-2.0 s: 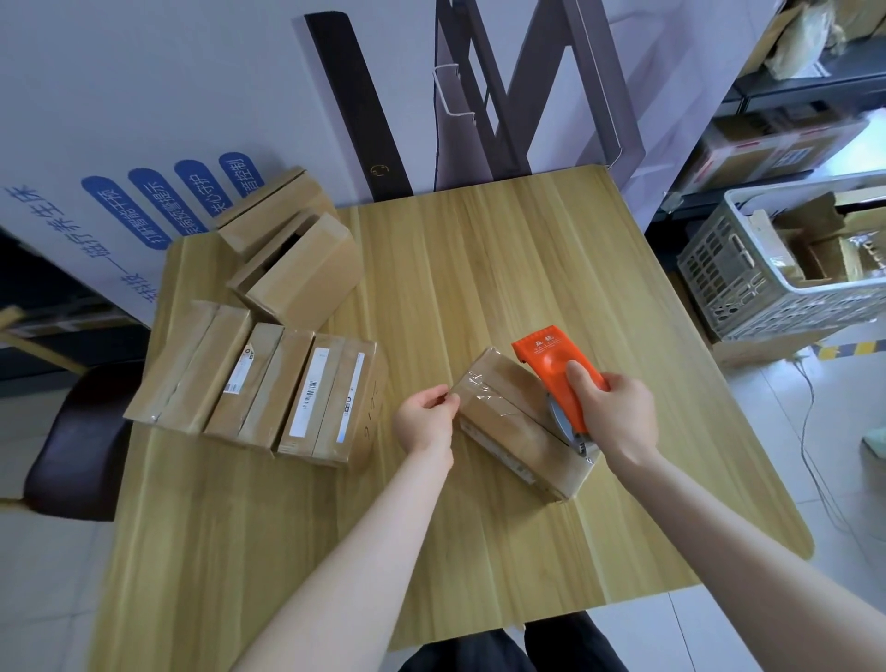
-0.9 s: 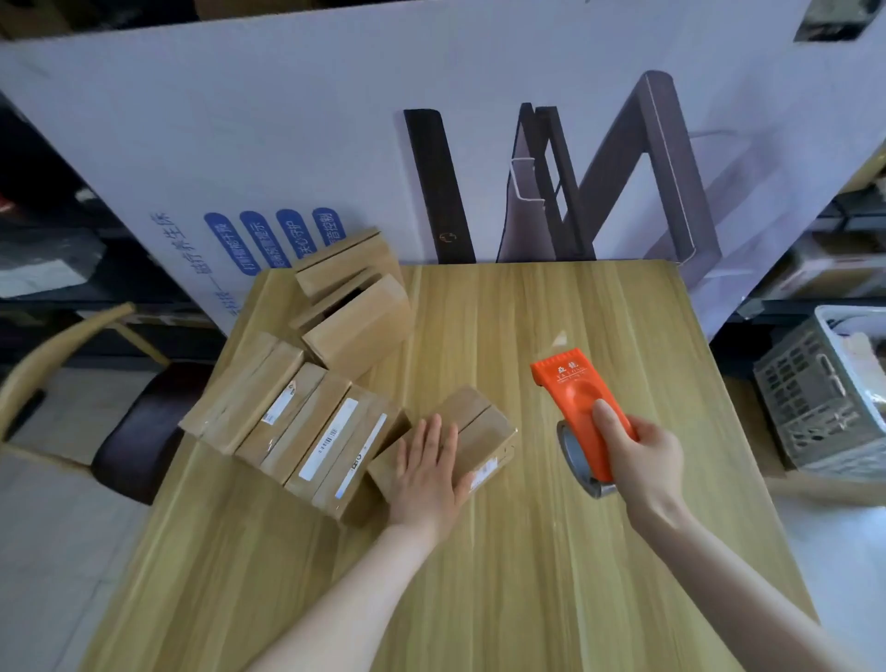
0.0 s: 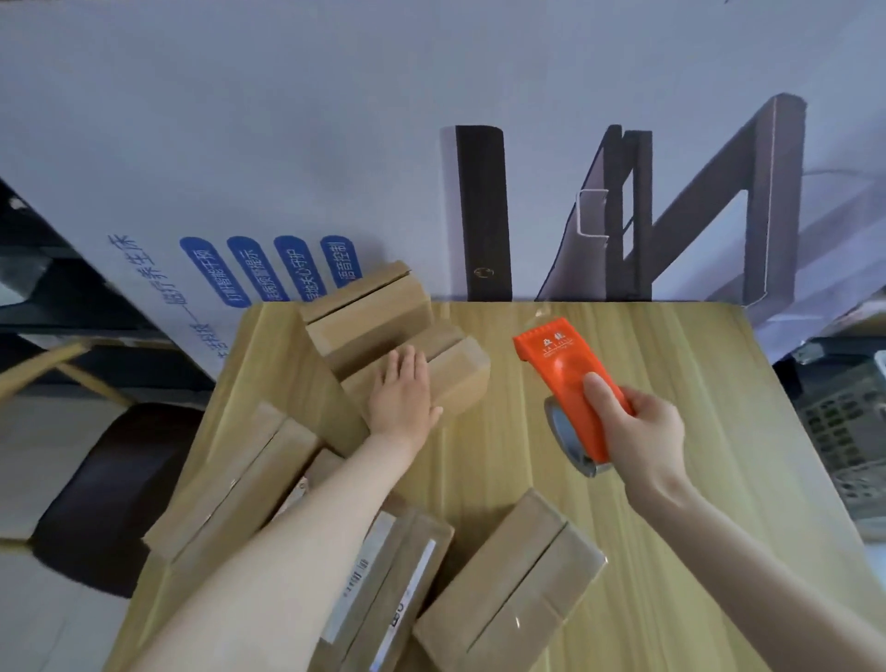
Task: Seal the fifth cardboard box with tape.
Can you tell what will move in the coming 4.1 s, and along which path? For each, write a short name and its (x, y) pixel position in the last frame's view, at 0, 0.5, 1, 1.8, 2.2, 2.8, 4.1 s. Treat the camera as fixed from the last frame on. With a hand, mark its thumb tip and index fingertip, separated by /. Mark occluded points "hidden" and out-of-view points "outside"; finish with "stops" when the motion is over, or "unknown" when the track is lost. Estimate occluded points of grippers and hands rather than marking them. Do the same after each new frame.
orange tape dispenser: (574, 387) (805, 423) (805, 504) (851, 517) outside outside outside
small cardboard box with shipping label: (511, 587) (511, 587) (516, 594) (574, 375) stops
small cardboard box with shipping label: (418, 380) (705, 529) outside (700, 666) (636, 669) stops
left hand: (442, 404)/(414, 346) (691, 545)/(717, 502) (526, 650)/(507, 577) (720, 642)/(689, 593) (636, 571)/(613, 534) (649, 633)/(644, 640) (513, 621)/(508, 628)
right hand: (592, 376)/(595, 419) (841, 415)/(844, 481) (828, 490)/(853, 562) outside/(879, 558) outside outside outside

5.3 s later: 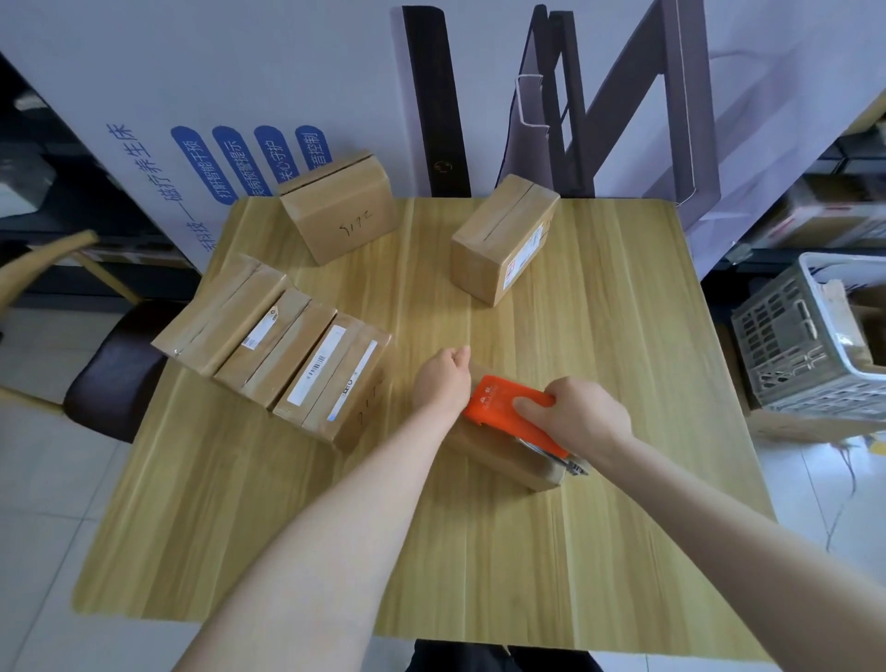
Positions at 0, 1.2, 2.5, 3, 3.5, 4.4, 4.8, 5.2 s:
orange tape dispenser: (521, 416) (632, 466) (634, 457) (632, 449) (627, 447) (618, 393) (619, 387) (614, 393)
small cardboard box with shipping label: (504, 443) (503, 426) (503, 424) (504, 425) (487, 452) (489, 489) stops
left hand: (459, 345)/(458, 358) (467, 345)/(455, 368) (562, 409)/(547, 398) (561, 406)/(545, 400) (521, 400)/(499, 405) (552, 343)/(558, 361) (546, 321)/(555, 350) (543, 351)/(546, 360)
right hand: (519, 395)/(550, 418) (640, 459)/(662, 483) (627, 429)/(650, 441) (629, 427)/(637, 434) (639, 435)/(655, 468) (634, 388)/(640, 404) (637, 373)/(636, 403) (628, 383)/(644, 414)

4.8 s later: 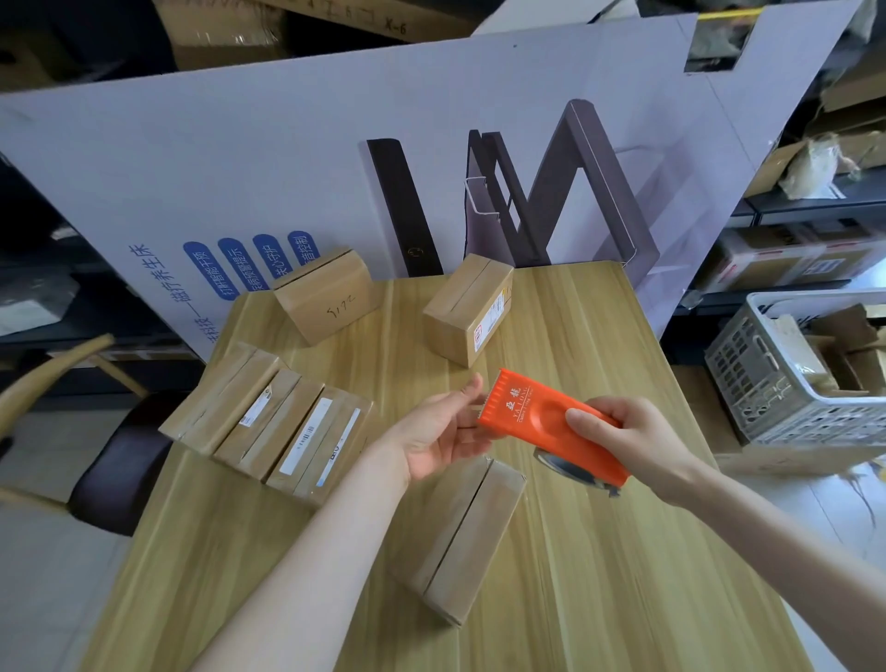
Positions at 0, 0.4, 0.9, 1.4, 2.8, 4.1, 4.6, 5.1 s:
orange tape dispenser: (552, 425) (549, 431) (548, 444) (526, 451) (592, 498) (563, 499) (606, 447) (544, 436)
small cardboard box with shipping label: (462, 535) (462, 535) (462, 535) (462, 535) (462, 535) (467, 515) (521, 501) (495, 479)
left hand: (482, 375)/(500, 400) (485, 400)/(493, 409) (480, 402)/(490, 423) (453, 427)/(463, 419) (460, 439)/(457, 438) (438, 428)/(439, 456) (540, 462)/(550, 443) (481, 429)/(480, 417)
right hand: (563, 412)/(569, 438) (560, 421)/(575, 447) (556, 434)/(568, 456) (530, 445)/(549, 463) (582, 479)/(614, 498) (560, 481)/(590, 503) (610, 432)/(635, 461) (555, 424)/(576, 459)

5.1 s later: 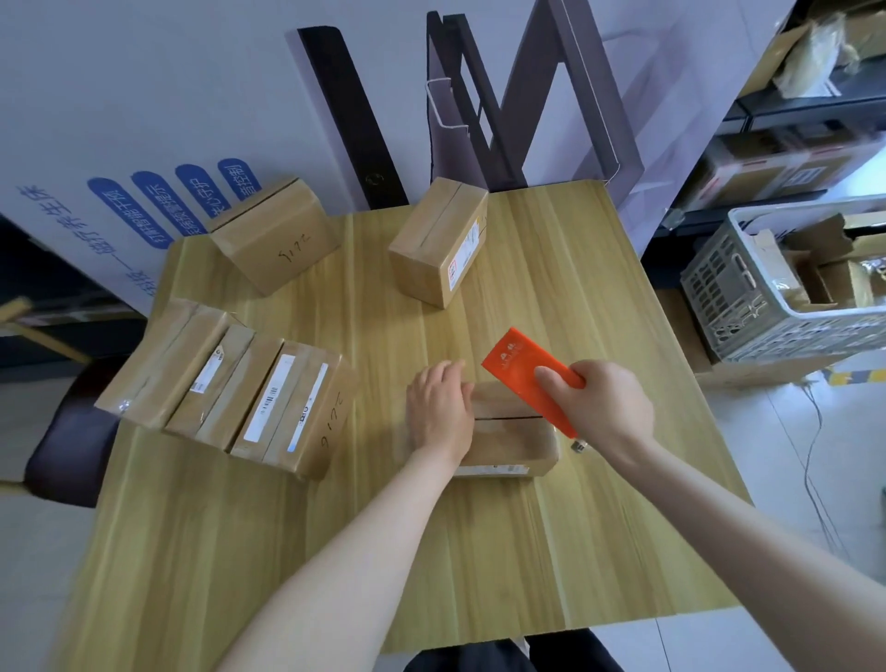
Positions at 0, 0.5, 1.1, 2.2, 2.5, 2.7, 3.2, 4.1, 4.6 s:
orange tape dispenser: (534, 381) (501, 389) (501, 387) (501, 389) (509, 386) (539, 371) (533, 382) (533, 393) (533, 346)
small cardboard box with shipping label: (483, 430) (481, 431) (476, 432) (476, 431) (479, 430) (490, 429) (433, 446) (427, 488) (427, 488)
left hand: (464, 376)/(462, 363) (421, 402)/(413, 374) (424, 479)/(411, 451) (395, 428)/(406, 443) (381, 391)/(391, 366) (481, 401)/(469, 377) (447, 423)/(424, 372) (443, 342)/(467, 362) (498, 365)/(524, 405)
right hand: (546, 367)/(569, 402) (508, 372)/(538, 406) (509, 372)/(539, 404) (509, 377)/(534, 406) (517, 374)/(542, 406) (547, 360)/(559, 399) (545, 371)/(552, 404) (545, 386)/(555, 406) (549, 318)/(527, 359)

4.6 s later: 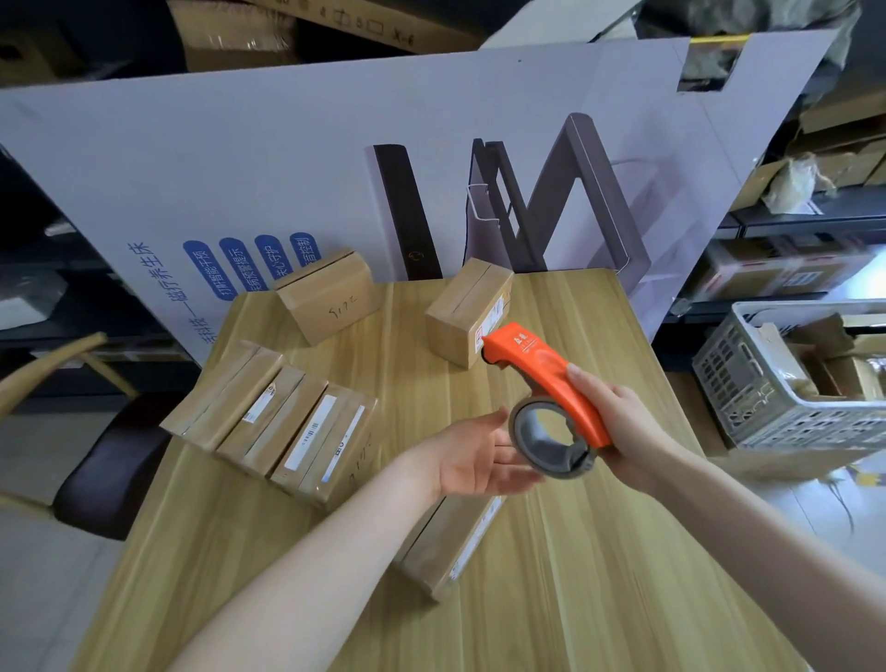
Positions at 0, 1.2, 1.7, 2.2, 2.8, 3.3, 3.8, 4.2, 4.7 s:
orange tape dispenser: (548, 389) (537, 404) (539, 424) (525, 445) (583, 476) (570, 487) (549, 483) (529, 441) (529, 492)
small cardboard box with shipping label: (450, 533) (450, 533) (450, 533) (450, 533) (450, 533) (450, 533) (450, 506) (474, 503) (483, 517)
left hand: (518, 410)/(538, 449) (504, 427)/(508, 435) (469, 440)/(479, 426) (453, 416)/(459, 416) (434, 394)/(428, 396) (450, 423)/(444, 423) (460, 429)/(454, 416) (455, 433)/(435, 426) (451, 441)/(431, 439)
right hand: (561, 368)/(543, 399) (545, 388)/(550, 420) (547, 408)/(555, 441) (530, 434)/(550, 461) (584, 463)/(610, 493) (563, 466)/(591, 491) (547, 464)/(576, 488) (542, 431)/(553, 446) (536, 480)/(546, 495)

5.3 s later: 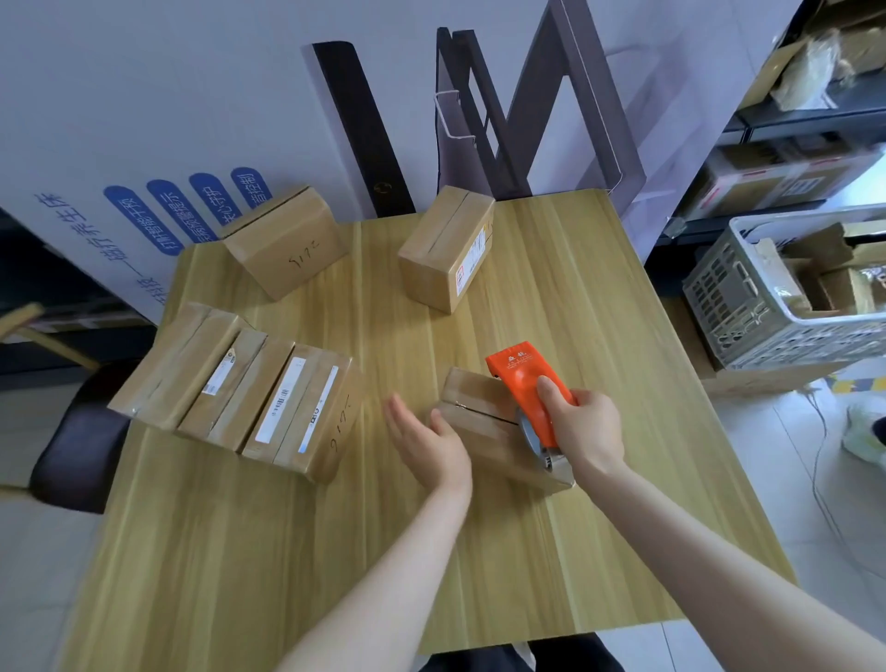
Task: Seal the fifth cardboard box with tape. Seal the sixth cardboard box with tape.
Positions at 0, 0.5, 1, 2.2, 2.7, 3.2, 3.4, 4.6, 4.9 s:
orange tape dispenser: (533, 395) (531, 390) (530, 391) (568, 333) (509, 276) (519, 270) (486, 259) (488, 193) (610, 205)
small cardboard box with shipping label: (501, 430) (503, 430) (500, 428) (459, 374) (344, 315) stops
cardboard box with handwritten number: (282, 241) (282, 241) (282, 241) (282, 241) (282, 241) (272, 228) (289, 241) (345, 159) (504, 367)
left hand: (429, 410)/(393, 395) (461, 372)/(459, 362) (438, 451)/(431, 438) (445, 400)/(480, 346) (367, 267)/(372, 270) (321, 205)/(297, 173) (307, 237)/(265, 194) (352, 209)/(311, 105) (500, 409)/(515, 302)
right hand: (545, 382)/(552, 422) (542, 374)/(553, 412) (540, 374)/(553, 411) (589, 319)/(579, 357) (522, 264)/(516, 293) (527, 256)/(524, 284) (494, 246)/(490, 275) (503, 176)/(505, 216) (632, 184)/(631, 242)

